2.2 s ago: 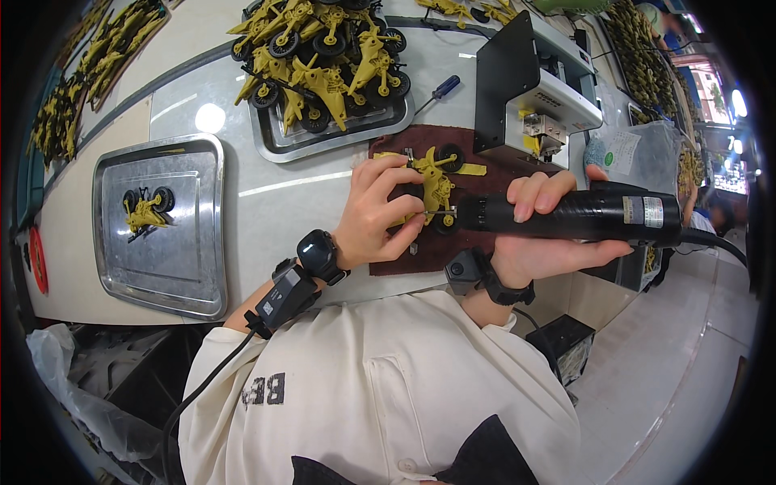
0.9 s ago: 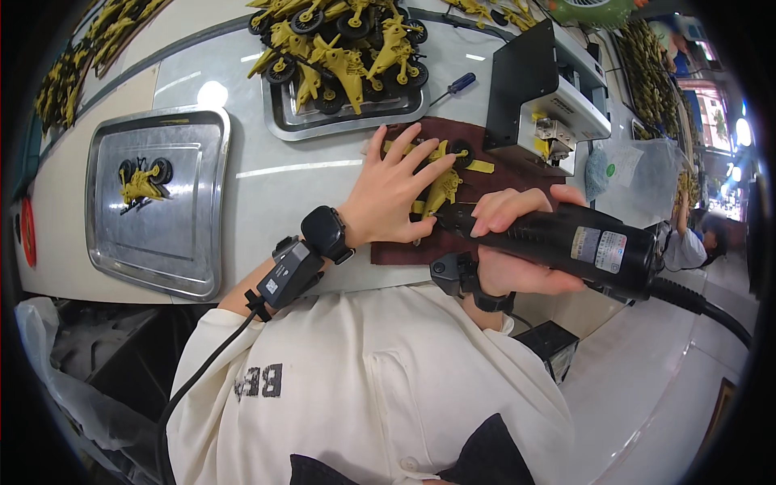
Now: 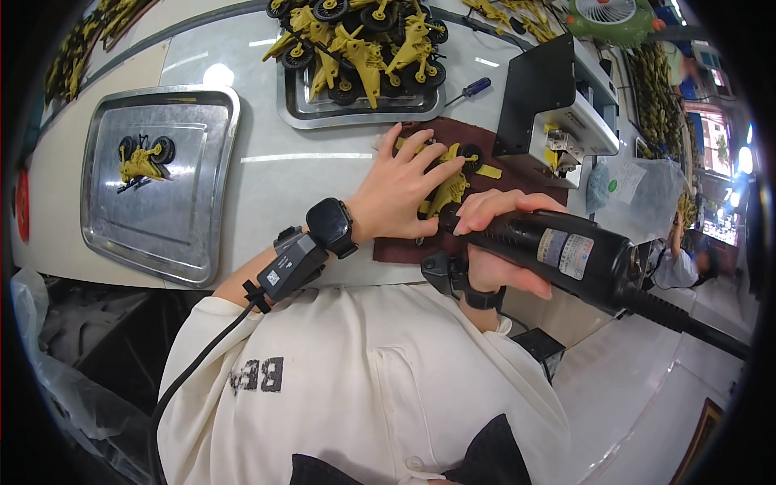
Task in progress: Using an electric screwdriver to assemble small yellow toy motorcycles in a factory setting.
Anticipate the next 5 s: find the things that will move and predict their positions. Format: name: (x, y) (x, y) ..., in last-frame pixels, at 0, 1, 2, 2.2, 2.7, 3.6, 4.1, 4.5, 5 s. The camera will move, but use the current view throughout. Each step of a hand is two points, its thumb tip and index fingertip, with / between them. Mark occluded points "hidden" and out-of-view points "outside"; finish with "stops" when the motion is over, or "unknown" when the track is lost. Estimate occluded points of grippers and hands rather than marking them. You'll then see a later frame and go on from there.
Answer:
black electric screwdriver: (546, 249) (561, 190) (556, 186) (556, 186) (556, 186) (556, 186) (556, 186) (550, 160) (575, 218)
yellow toy motorcycle: (447, 186) (142, 160) stops
maroon cloth mat with yellow tape strips: (473, 188) (473, 188) (474, 216) (475, 214) (477, 216) (470, 215) (478, 214) (487, 211) (487, 205)
left hand: (430, 216)/(461, 161) (238, 168)/(188, 115) (411, 233)/(418, 160) (415, 238)/(418, 163) (426, 236)/(436, 158) unknown
right hand: (538, 310)/(532, 190) (578, 188)/(576, 162) (546, 202)/(564, 200) (552, 198)/(562, 200) (565, 189)/(570, 170) (571, 171)/(574, 164) (548, 245)/(557, 241) (541, 174)/(547, 161) (550, 208)/(589, 182)

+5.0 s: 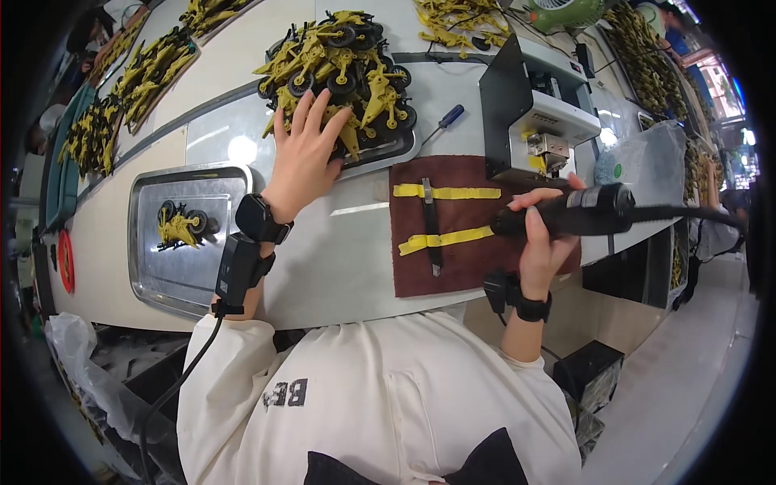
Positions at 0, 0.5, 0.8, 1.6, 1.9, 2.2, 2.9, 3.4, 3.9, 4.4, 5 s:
black electric screwdriver: (564, 215) (571, 225) (573, 226) (644, 175) (628, 169) (581, 218) (549, 189) (577, 216) (625, 155) (537, 164) (641, 192)
yellow toy motorcycle: (341, 121) (340, 125) (453, 213) stops
left hand: (338, 156)/(347, 110) (325, 128)/(344, 106) (412, 209)/(453, 190) (440, 256)/(459, 201) (442, 255)/(451, 188) (442, 253)/(451, 185) stops
right hand: (533, 211)/(570, 174) (539, 216)/(578, 180) (550, 217)/(583, 183) (688, 194)/(656, 133) (666, 172)/(629, 133) (612, 263)/(567, 155) (564, 212)/(530, 147) (595, 261)/(565, 166) (654, 149)/(625, 119) (554, 185)/(519, 123) (683, 206)/(654, 150)

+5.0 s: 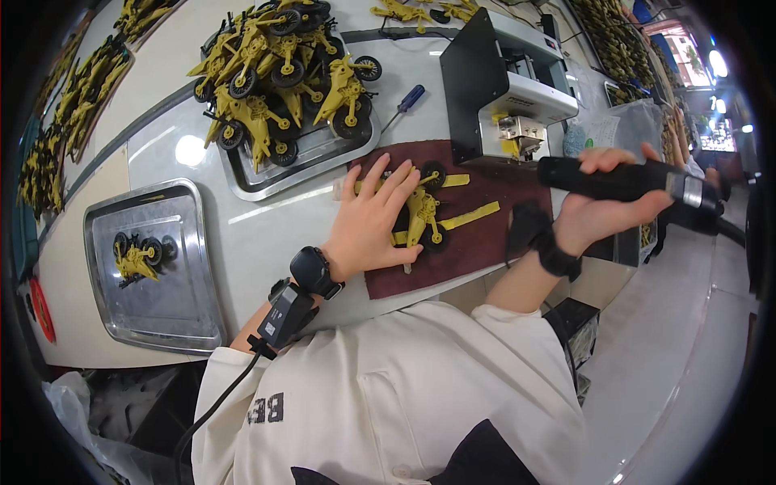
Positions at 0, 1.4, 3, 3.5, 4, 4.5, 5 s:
black electric screwdriver: (628, 186) (523, 140) (541, 214) (547, 220) (547, 227) (548, 219) (553, 224)
left hand: (415, 245)/(416, 174) (417, 246)/(424, 178) (417, 234)/(413, 216) (416, 230)/(408, 221) (417, 238)/(408, 226) (415, 231)/(420, 221) (418, 230)/(416, 222)
right hand: (674, 206)/(640, 140) (527, 161)/(493, 109) (606, 244)/(553, 158) (612, 247)/(560, 163) (604, 259)/(555, 168) (610, 240)/(562, 167) (613, 248)/(568, 173)

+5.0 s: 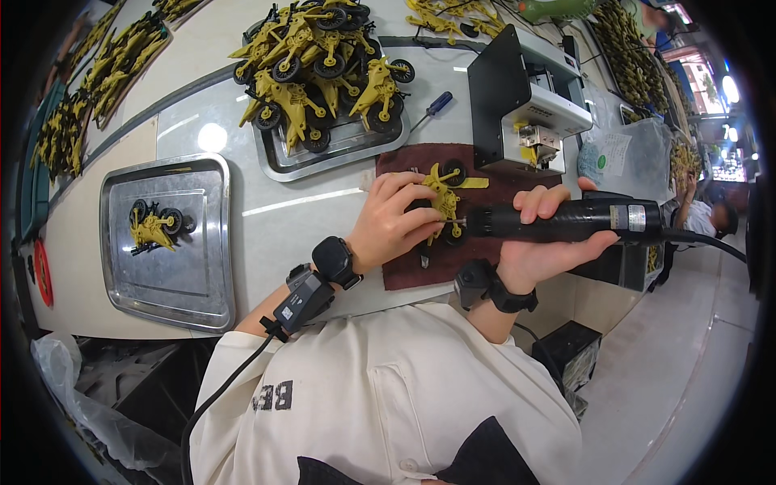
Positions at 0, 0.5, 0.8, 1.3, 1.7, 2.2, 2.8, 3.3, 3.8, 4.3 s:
black electric screwdriver: (565, 221) (566, 229) (568, 243) (560, 238) (549, 239) (629, 195) (542, 258) (540, 260) (572, 231) (583, 259)
yellow toy motorcycle: (441, 198) (441, 198) (442, 205) (441, 206) (441, 203) (443, 205) (440, 204) (435, 212) (143, 214) (128, 206)
left hand: (436, 225)/(436, 216) (435, 231)/(444, 204) (439, 240)/(445, 178) (434, 241)/(445, 179) (435, 241)/(444, 178) (435, 241)/(443, 180) (432, 244)/(443, 176) (433, 244)/(442, 179) (169, 217)/(130, 212) (371, 119)/(399, 70)
right hand: (620, 244)/(580, 175) (621, 254)/(584, 183) (605, 279)/(577, 189) (589, 267)/(560, 187) (561, 276)/(546, 198) (658, 205)/(642, 159) (555, 313)/(549, 208) (550, 288)/(525, 216) (608, 233)/(587, 199) (615, 265)/(593, 215)

